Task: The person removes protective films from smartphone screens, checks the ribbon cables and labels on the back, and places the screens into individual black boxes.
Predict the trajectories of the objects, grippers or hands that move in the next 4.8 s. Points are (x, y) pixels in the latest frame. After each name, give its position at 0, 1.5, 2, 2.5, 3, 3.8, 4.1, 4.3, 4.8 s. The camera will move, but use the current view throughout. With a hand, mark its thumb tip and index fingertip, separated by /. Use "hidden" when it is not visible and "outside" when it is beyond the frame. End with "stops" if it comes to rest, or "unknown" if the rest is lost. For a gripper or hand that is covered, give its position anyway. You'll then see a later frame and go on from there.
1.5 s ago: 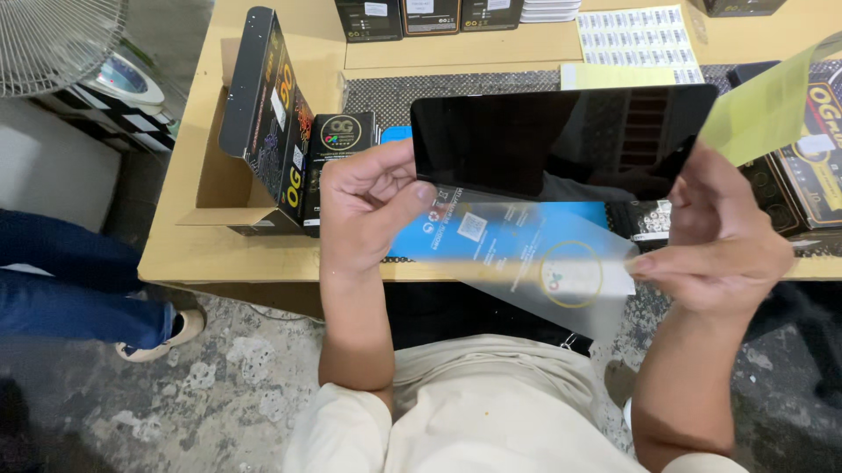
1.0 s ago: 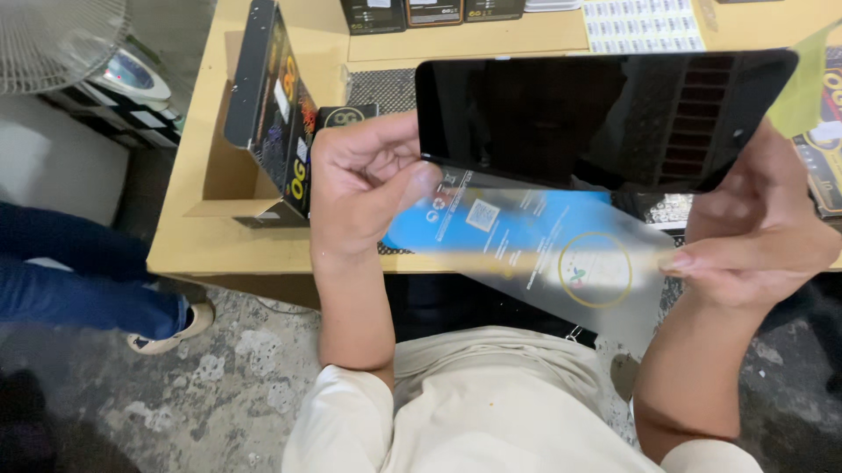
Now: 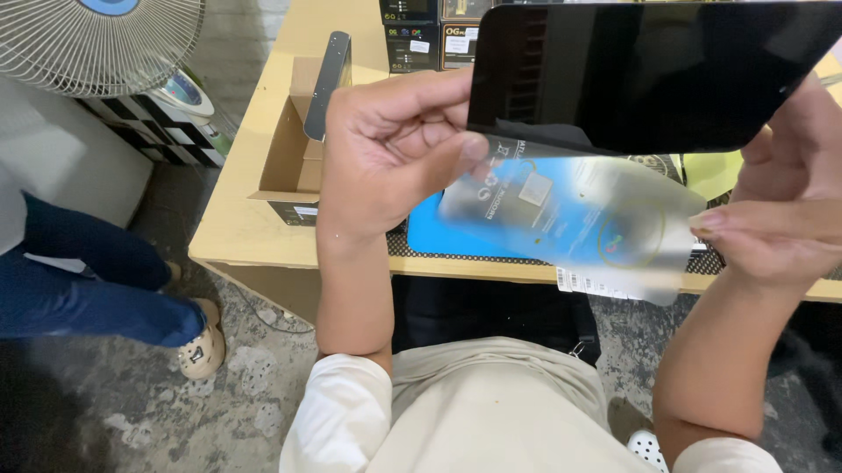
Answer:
smartphone screen with ribbon cable: (638, 76) (548, 94) (542, 114) (542, 144) (545, 168) (563, 162) (570, 151) (576, 136) (591, 124)
clear film with printed gold logo: (579, 217) (549, 108) (545, 117) (545, 144) (545, 168) (561, 155) (570, 136) (577, 115) (597, 96)
left hand: (485, 143)/(491, 80) (447, 135)/(452, 104) (459, 157)/(449, 111) (456, 168)/(448, 115) (456, 154)/(466, 147) (480, 153)/(475, 146) (480, 136)/(478, 129) (478, 119)/(480, 105) (468, 105)/(477, 81)
right hand: (702, 211)/(697, 218) (659, 143)/(660, 131) (650, 140)/(656, 132) (636, 169)/(649, 159) (630, 184)/(637, 185) (659, 140)/(666, 138) (685, 117)/(687, 115) (713, 99)/(720, 96) (775, 69)/(749, 80)

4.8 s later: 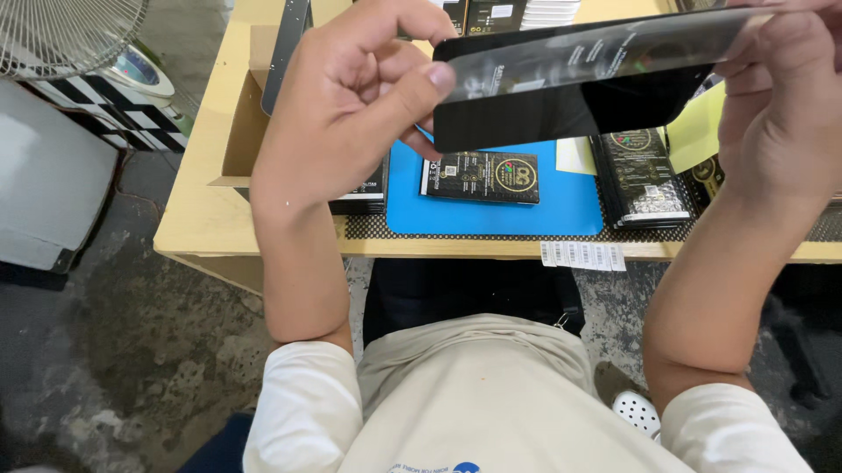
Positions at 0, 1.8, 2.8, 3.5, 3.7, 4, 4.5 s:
smartphone screen with ribbon cable: (579, 89) (589, 104) (512, 26) (513, 49) (507, 48) (529, 59) (484, 55)
clear film with printed gold logo: (585, 58) (589, 105) (512, 26) (513, 49) (507, 48) (529, 59) (484, 55)
left hand: (443, 71)/(452, 42) (473, 79)/(471, 67) (447, 75)/(434, 67) (470, 130)/(449, 107) (465, 133)/(446, 105) (485, 145)/(462, 97) (474, 143)/(443, 104)
right hand: (773, 22)/(744, 37) (784, 170)/(768, 155) (775, 188)/(785, 167) (495, 173)/(475, 114) (527, 152)/(510, 92) (551, 118)/(527, 41) (532, 113)/(533, 95)

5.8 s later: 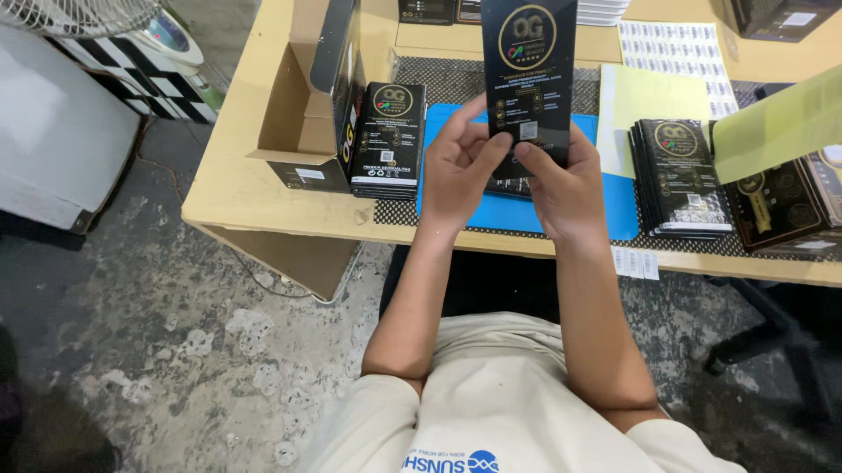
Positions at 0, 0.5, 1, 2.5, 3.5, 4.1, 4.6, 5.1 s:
smartphone screen with ribbon cable: (529, 81) (521, 90) (549, 80) (565, 108) (569, 120) (564, 136) (551, 145) (552, 147)
clear film with printed gold logo: (529, 81) (521, 90) (549, 80) (565, 108) (569, 120) (564, 136) (551, 145) (552, 147)
left hand: (505, 135)/(494, 92) (489, 123)/(486, 114) (524, 129)/(524, 90) (519, 152)/(532, 105) (517, 164)/(537, 119) (517, 165)/(540, 137) (531, 114)/(555, 110) (524, 110)/(553, 77)
right hand: (520, 143)/(526, 128) (513, 145)/(517, 135) (534, 135)/(554, 120) (580, 135)/(571, 126) (601, 146)/(581, 154) (562, 163)/(558, 148) (554, 169)/(546, 147) (555, 170)/(550, 148)

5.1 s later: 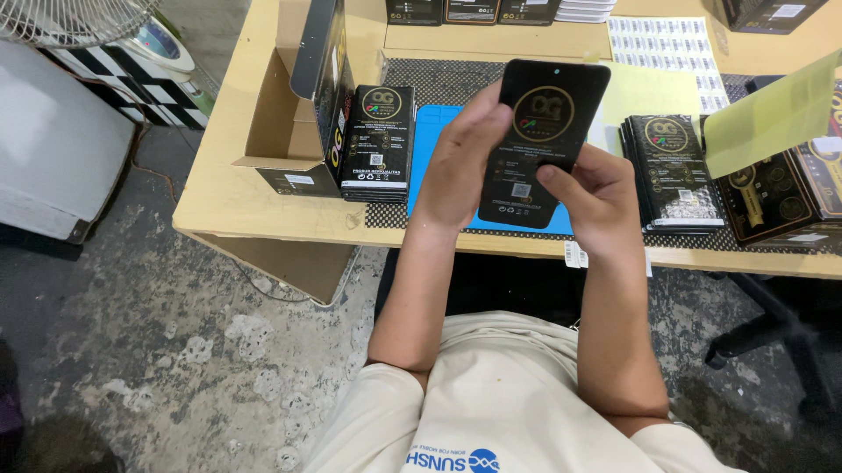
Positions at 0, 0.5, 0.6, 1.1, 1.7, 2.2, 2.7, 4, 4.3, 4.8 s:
smartphone screen with ribbon cable: (537, 145) (547, 137) (556, 129) (519, 85) (488, 102) (515, 127) (526, 176) (532, 178) (531, 171) (529, 170)
clear film with printed gold logo: (537, 145) (547, 137) (556, 129) hidden hidden hidden hidden hidden hidden hidden
small white barcode sticker: hidden hidden hidden hidden hidden hidden hidden (547, 186) (519, 186) (520, 185)
left hand: (505, 108)/(534, 74) (475, 89)/(541, 61) (495, 103)/(492, 51) (503, 137)/(532, 119) (487, 210)/(495, 108) (504, 210)/(538, 129) (500, 254)/(526, 180) (495, 255)/(513, 184) stops
right hand: (541, 168)/(535, 146) (555, 158)/(549, 136) (565, 152)/(557, 139) (539, 168)/(579, 92) (505, 249)/(501, 249) (517, 305)/(512, 287) (659, 293)/(657, 281) (530, 198)/(565, 169) (507, 186)/(537, 143) (507, 182)/(524, 146)

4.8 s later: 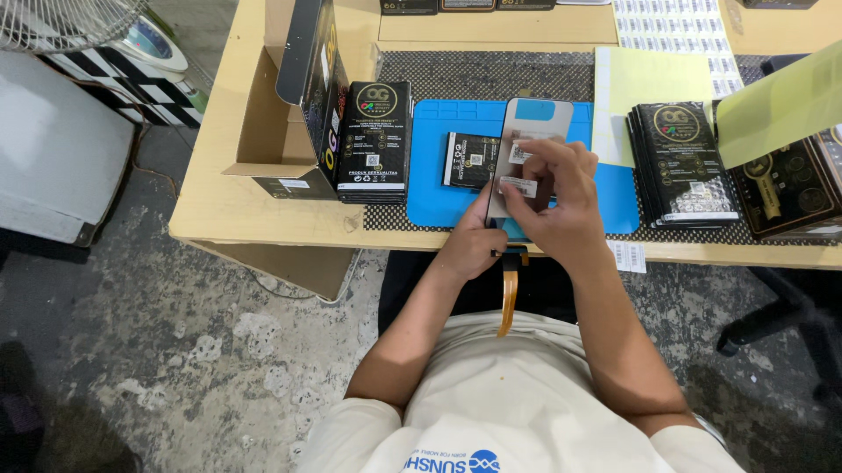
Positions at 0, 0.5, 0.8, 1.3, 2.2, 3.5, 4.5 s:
smartphone screen with ribbon cable: (529, 167) (528, 166) (528, 168) (526, 168) (518, 174) (519, 167) (702, 219)
flat black screen box: (476, 162) (476, 162) (476, 162) (476, 162) (476, 162) (476, 162) (508, 164)
left hand: (502, 254)/(511, 178) (503, 250)/(512, 170) (502, 254)/(516, 175) (501, 253)/(513, 180) (496, 255)/(506, 171) (519, 242)/(525, 174) (534, 201)/(534, 149)
right hand: (505, 183)/(522, 146) (505, 182)/(520, 149) (510, 183)/(527, 144) (512, 180)/(531, 127) (524, 177)/(591, 105) (605, 294)/(596, 206) (673, 249)/(702, 221)

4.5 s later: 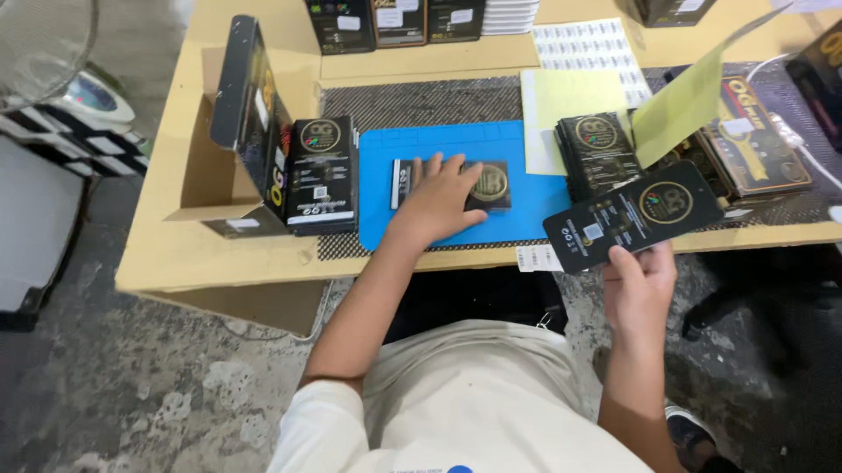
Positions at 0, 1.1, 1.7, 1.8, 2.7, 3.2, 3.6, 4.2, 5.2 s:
smartphone screen with ribbon cable: (634, 217) (621, 200) hidden hidden hidden hidden hidden hidden hidden
clear film with printed gold logo: (634, 217) (621, 200) hidden hidden hidden hidden hidden hidden hidden
flat black screen box: (454, 184) (546, 229) (569, 191) (589, 172) (608, 164) (609, 162) (608, 162) (589, 166) (589, 166)
flat black screen box: (321, 169) (321, 169) (321, 169) (321, 169) (321, 169) (321, 169) (321, 169) (321, 169) (346, 202)
left hand: (483, 216)/(478, 168) (562, 273)/(558, 175) (592, 240)/(537, 136) (605, 214)/(550, 121) (599, 226)/(592, 179) (598, 223)/(588, 176) (588, 226)/(578, 181) (370, 238)/(360, 213) (325, 243)/(322, 236)
right hand: (614, 247)/(635, 219) (606, 238)/(610, 203) (528, 294)/(566, 222) (572, 252)/(591, 209) (642, 188)/(645, 170) (646, 186)/(647, 171) (643, 193)/(656, 172) (454, 223)/(445, 196) (372, 250)/(360, 194)

